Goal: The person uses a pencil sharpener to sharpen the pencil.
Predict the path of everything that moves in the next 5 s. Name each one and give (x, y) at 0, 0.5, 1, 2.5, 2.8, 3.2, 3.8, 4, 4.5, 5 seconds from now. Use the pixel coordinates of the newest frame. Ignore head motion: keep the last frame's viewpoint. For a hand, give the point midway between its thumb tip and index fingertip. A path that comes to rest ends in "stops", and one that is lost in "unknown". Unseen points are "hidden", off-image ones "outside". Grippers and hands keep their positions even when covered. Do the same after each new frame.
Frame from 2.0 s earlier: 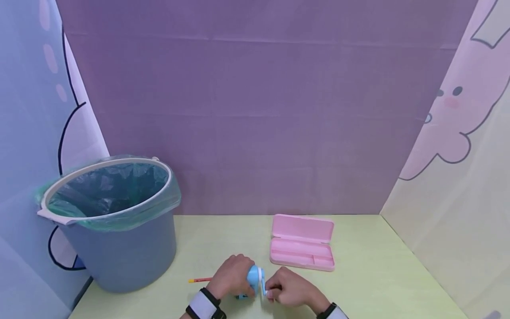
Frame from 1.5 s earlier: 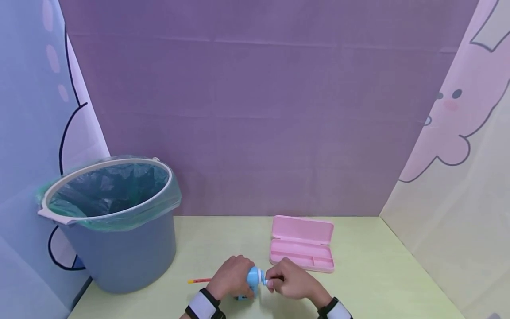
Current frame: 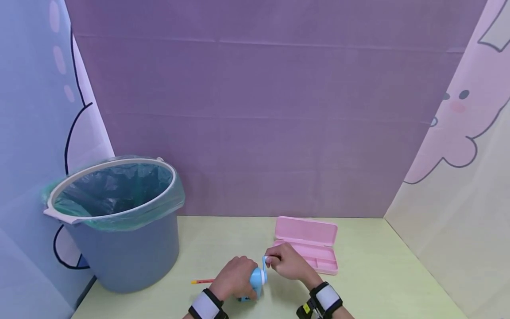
right hand: (265, 257) (264, 262) (266, 277) (270, 292) (271, 288) (270, 282) (269, 270) (269, 266) (267, 259) (266, 257)

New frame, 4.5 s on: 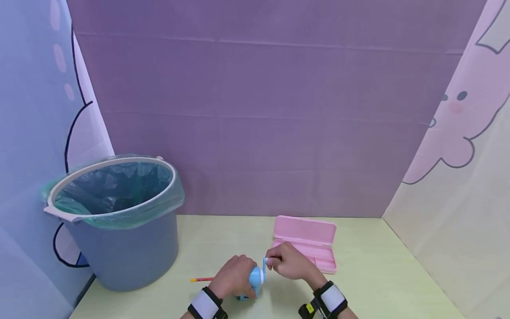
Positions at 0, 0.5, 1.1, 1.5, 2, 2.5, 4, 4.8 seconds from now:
right hand: (266, 258) (265, 256) (263, 269) (265, 279) (265, 285) (266, 290) (269, 282) (267, 260)

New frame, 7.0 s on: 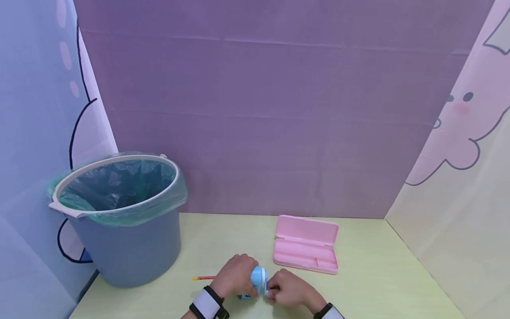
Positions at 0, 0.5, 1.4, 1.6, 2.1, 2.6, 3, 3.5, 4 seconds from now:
left hand: (255, 279) (255, 279) (255, 279) (255, 279) (255, 279) (254, 279) (253, 280) (258, 275) (244, 258)
right hand: (268, 289) (270, 291) (271, 273) (270, 266) (268, 256) (266, 263) (265, 279) (266, 280) (267, 261)

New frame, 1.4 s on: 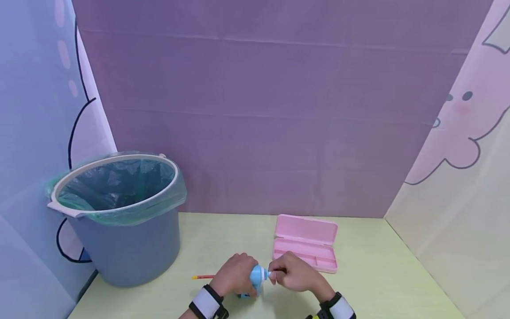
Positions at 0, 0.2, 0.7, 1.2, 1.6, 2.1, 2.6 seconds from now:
left hand: (254, 278) (254, 278) (254, 278) (254, 278) (252, 280) (258, 275) (244, 257)
right hand: (270, 272) (270, 265) (267, 256) (265, 262) (265, 278) (265, 279) (267, 260)

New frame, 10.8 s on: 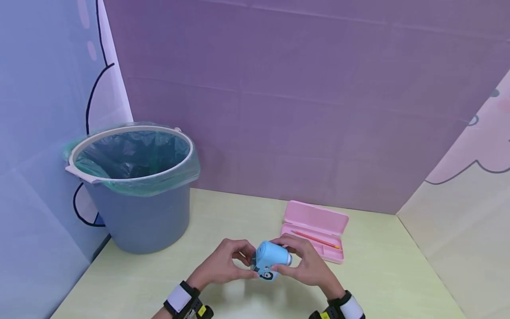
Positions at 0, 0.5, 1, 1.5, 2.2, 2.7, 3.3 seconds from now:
clear plastic shavings drawer: (253, 264) (252, 263) (252, 262) (250, 262) (249, 261) (237, 237) (207, 177)
left hand: (256, 259) (254, 259) (253, 258) (251, 258) (243, 256) (229, 233) (198, 185)

